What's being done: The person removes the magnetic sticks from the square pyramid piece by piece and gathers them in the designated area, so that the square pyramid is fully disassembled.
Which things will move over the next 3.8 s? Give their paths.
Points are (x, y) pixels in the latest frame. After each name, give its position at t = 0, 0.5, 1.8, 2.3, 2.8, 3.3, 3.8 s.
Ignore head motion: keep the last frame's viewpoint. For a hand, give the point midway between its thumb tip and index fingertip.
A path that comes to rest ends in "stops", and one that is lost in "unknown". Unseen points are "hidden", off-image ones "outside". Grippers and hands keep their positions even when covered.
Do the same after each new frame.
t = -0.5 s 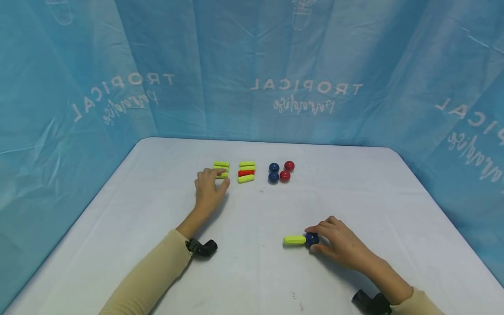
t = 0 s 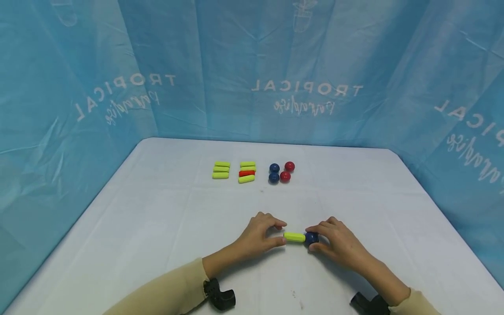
yellow-green magnetic stick: (295, 237) (295, 236) (219, 180) stops
blue magnetic ball: (312, 239) (311, 239) (310, 239) (310, 239) (310, 239) (310, 239) (304, 198)
left hand: (281, 232) (289, 236) (213, 180) (213, 177) (229, 219) (240, 259) (242, 260)
right hand: (301, 239) (302, 239) (301, 238) (301, 238) (301, 239) (300, 239) (297, 198)

